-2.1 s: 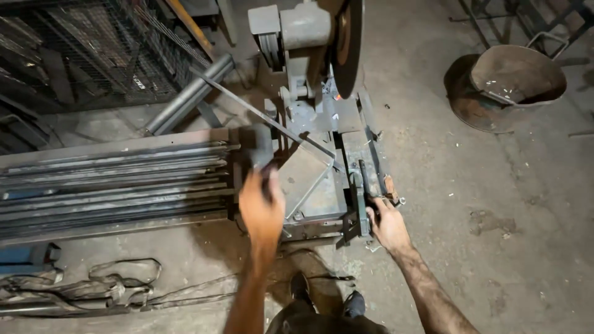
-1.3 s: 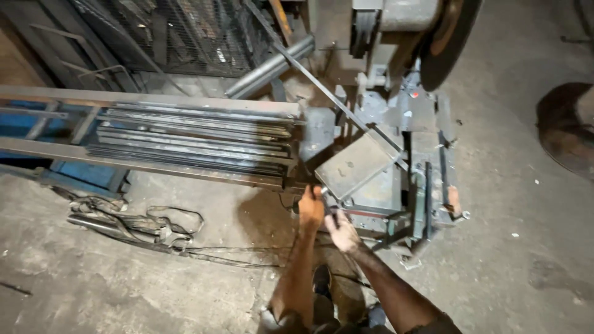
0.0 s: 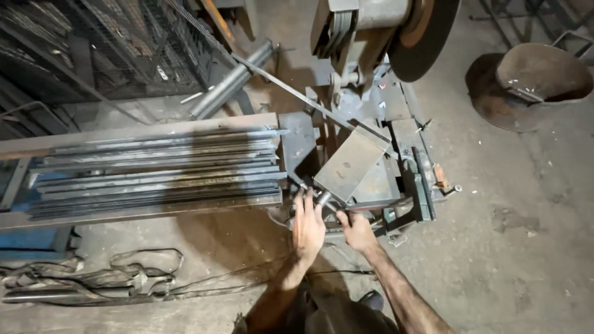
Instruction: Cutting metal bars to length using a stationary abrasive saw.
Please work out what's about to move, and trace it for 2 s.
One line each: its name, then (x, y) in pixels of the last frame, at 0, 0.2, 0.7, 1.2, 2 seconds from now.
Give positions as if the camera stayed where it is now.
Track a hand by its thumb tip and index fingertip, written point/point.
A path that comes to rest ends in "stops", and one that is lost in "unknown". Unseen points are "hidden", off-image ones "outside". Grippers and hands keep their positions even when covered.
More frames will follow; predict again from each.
left hand: (320, 203)/(311, 189) (325, 209)/(315, 191) (326, 203)/(323, 198) (315, 192)/(324, 208) (309, 198)/(308, 190)
right hand: (339, 212)/(344, 219) (336, 214)/(338, 222) (361, 211)/(349, 224) (354, 224)/(359, 220) (373, 242)/(378, 237)

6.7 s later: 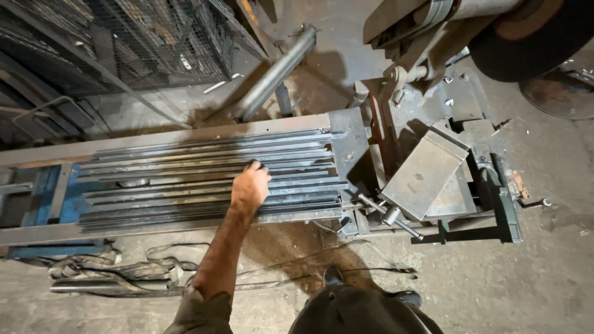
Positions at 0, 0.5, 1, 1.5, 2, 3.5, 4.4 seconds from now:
thin steel bar: hidden hidden hidden (206, 222) (217, 211) (429, 105) (367, 93)
left hand: (267, 179)/(267, 178) (299, 191)/(298, 185) (307, 219)/(307, 211) (295, 220)/(293, 217) (305, 201)/(312, 192) (447, 132)/(441, 123) (415, 130)/(411, 127)

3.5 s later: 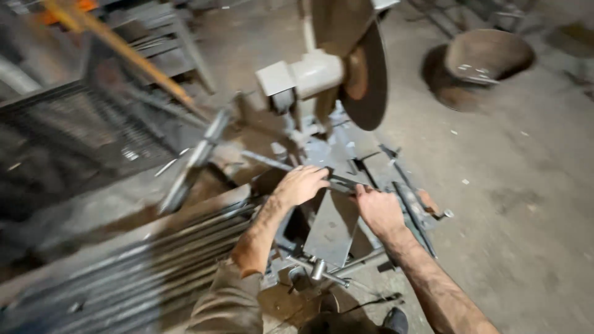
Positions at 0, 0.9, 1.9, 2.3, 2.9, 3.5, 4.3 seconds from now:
thin steel bar: (302, 172) (264, 166) (280, 169) (281, 169) (280, 173) (278, 174) (282, 177)
steel vise T-handle: (317, 272) (317, 272) (317, 272) (318, 275) (317, 281) (315, 283) (313, 283)
right hand: (355, 200)/(367, 194) (428, 300)/(444, 292) (364, 294)/(372, 287) (333, 281)/(343, 292) (325, 285)/(333, 279) (318, 287)/(312, 288) (323, 291)/(331, 293)

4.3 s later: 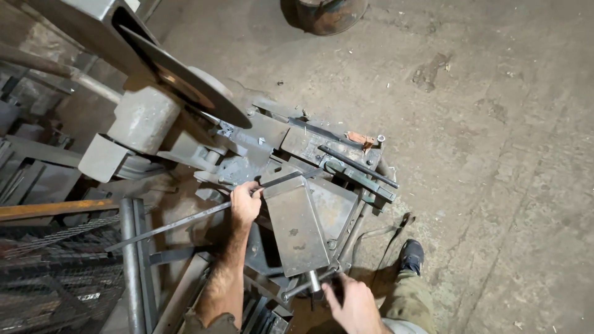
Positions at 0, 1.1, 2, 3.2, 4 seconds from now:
left hand: (261, 189)/(258, 186) (260, 191)/(258, 190) (259, 193)/(258, 190) (260, 186)/(259, 183) (254, 236)/(265, 238)
right hand: (324, 285)/(335, 279) (308, 281)/(309, 287) (316, 275)/(298, 284) (341, 266)/(344, 277) (343, 264)/(351, 258)

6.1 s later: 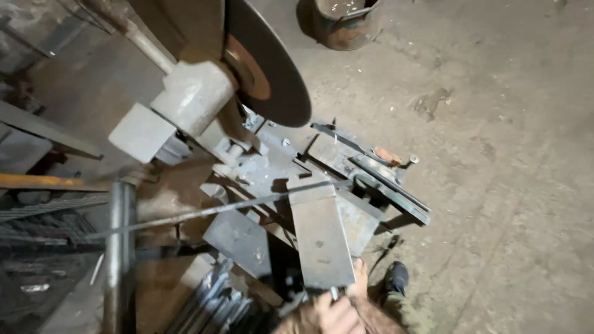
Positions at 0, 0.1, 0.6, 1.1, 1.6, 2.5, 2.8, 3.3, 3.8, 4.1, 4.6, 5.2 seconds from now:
thin steel bar: (227, 208) (227, 208) (221, 212) (246, 224) stops
abrasive saw head with disc and handle: (218, 76) (218, 76) (218, 76) (218, 76) (226, 60) (392, 128) (361, 135) (330, 137) (338, 131) (334, 132) stops
short dark steel rod: (390, 183) (390, 183) (390, 183) (390, 183) (372, 184) (435, 155) (427, 157) (404, 160) (401, 157) (391, 163) (388, 165) (389, 172)
left hand: (359, 326)/(345, 317) (345, 294)/(331, 292) (270, 203)/(270, 199) (244, 188)/(243, 199) outside/(60, 12) outside/(554, 298) (552, 292)/(498, 267) (472, 254)/(435, 262) (491, 251)/(450, 277) (491, 248)/(445, 279) (488, 249)/(450, 282) (486, 246)/(451, 281)
right hand: (353, 261)/(355, 257) (363, 263)/(367, 259) (465, 327)/(472, 325) (475, 287)/(486, 282) (394, 193)/(392, 196) (469, 155)/(456, 162) (460, 153)/(449, 159) (434, 155)/(422, 159) (430, 154)/(413, 155) (417, 159)/(403, 161) (413, 162)/(400, 165) (410, 170)/(398, 173)

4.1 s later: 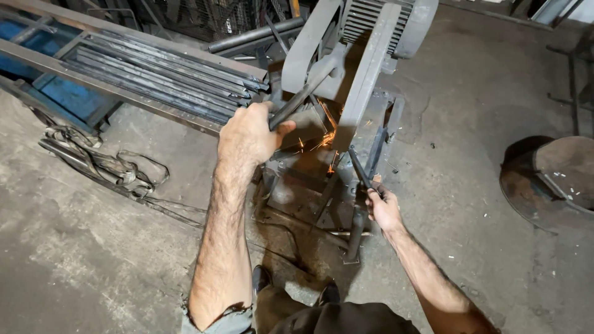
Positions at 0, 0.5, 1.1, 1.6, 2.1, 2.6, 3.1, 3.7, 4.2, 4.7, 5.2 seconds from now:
left hand: (296, 125)/(273, 113) (296, 130)/(272, 119) (297, 128)/(273, 117) (299, 125)/(273, 116) (299, 127)/(272, 119) (299, 130)/(271, 114) (299, 133)/(272, 115) stops
right hand: (371, 191)/(366, 185) (368, 190)/(363, 186) (359, 189)/(355, 185) (357, 187)/(356, 176) (357, 187)/(358, 175) (359, 185)/(357, 174) (360, 184)/(360, 173) (361, 181)/(360, 168) stops

